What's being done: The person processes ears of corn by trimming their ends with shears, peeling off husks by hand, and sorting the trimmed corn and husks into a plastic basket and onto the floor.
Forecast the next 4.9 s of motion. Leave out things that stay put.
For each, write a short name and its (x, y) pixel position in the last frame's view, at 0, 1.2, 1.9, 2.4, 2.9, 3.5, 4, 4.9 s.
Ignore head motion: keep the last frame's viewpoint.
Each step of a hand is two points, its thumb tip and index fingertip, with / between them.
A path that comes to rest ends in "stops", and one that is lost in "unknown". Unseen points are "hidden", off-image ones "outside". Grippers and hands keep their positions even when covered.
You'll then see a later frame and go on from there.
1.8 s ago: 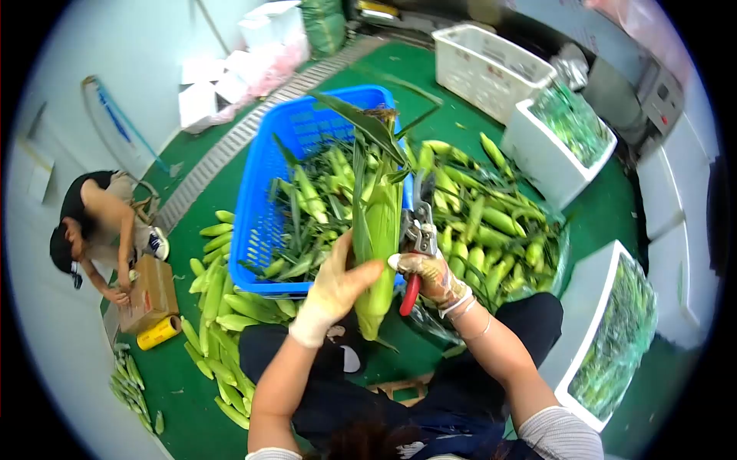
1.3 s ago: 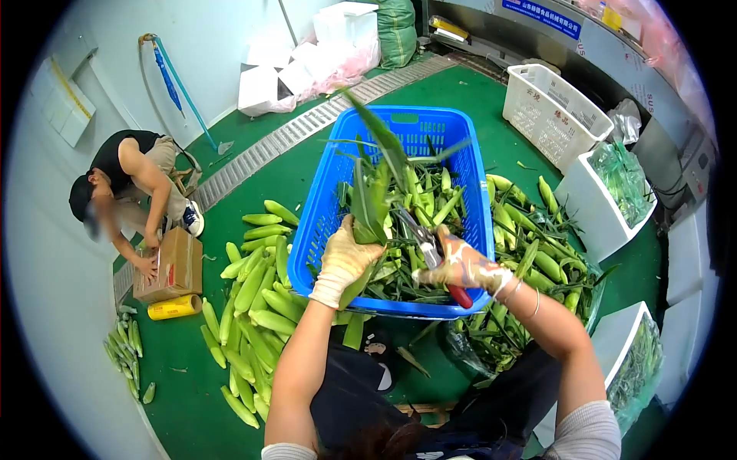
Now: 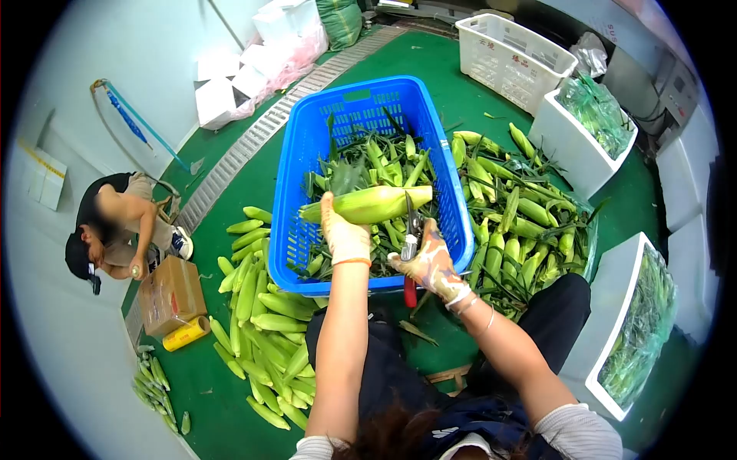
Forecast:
red-handled shears: (410, 245) (413, 208) (587, 256) (578, 249) (579, 202) (472, 238) (428, 233) (342, 253)
green ear of corn with long leaves: (368, 206) (253, 258) hidden hidden hidden hidden hidden hidden
green ear of corn with leafy tip: (531, 267) (531, 267) (531, 267) (498, 256) (457, 223) (406, 229) (299, 222) (279, 227)
left hand: (323, 190)/(338, 187) (207, 239)/(215, 234) (513, 276)/(514, 272) (493, 293)/(488, 291) (402, 245)/(403, 227) (342, 210)/(324, 199) (243, 210)/(262, 213) (227, 238)/(238, 235)
right hand: (391, 259)/(419, 230) (396, 216)/(414, 201) (570, 261)/(574, 255) (566, 254)/(563, 252) (571, 193)/(560, 189) (453, 237)/(448, 233) (416, 223)/(406, 227) (321, 273)/(345, 242)

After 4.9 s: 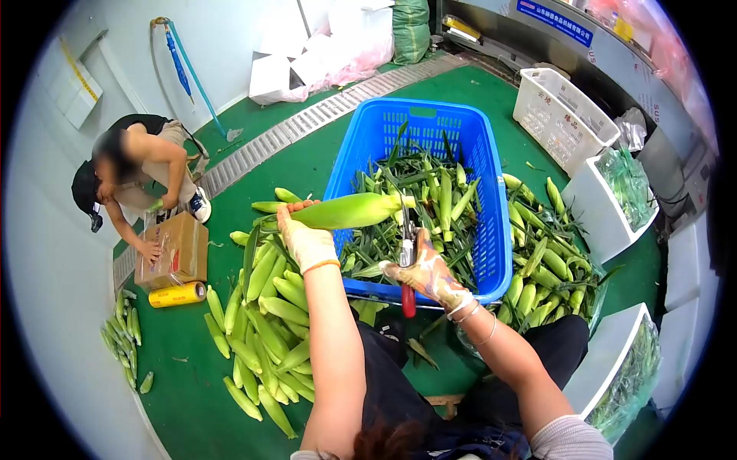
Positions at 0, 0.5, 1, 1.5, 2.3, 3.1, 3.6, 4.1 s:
red-handled shears: (407, 253) (432, 243) (446, 246) (468, 235) (526, 321) (568, 302) (599, 283) (591, 292)
green ear of corn with leafy tip: (343, 212) (377, 230) (383, 245) (342, 261) (240, 280) hidden hidden hidden
plump green ear of corn: hidden hidden hidden hidden hidden hidden (510, 295) (534, 298)
left hand: (277, 207)/(291, 208) (343, 174)/(352, 183) (404, 237)/(388, 207) (359, 256)/(344, 223) (257, 241)/(265, 238) (475, 327)/(465, 325) (508, 318)/(500, 321) (516, 332)/(506, 329)
right hand: (383, 267)/(409, 244) (409, 264)/(422, 243) (432, 273)/(443, 244) (455, 243)/(457, 250) (514, 322)/(511, 326) (569, 297)/(555, 293) (590, 287)/(584, 283) (594, 276)/(584, 278)

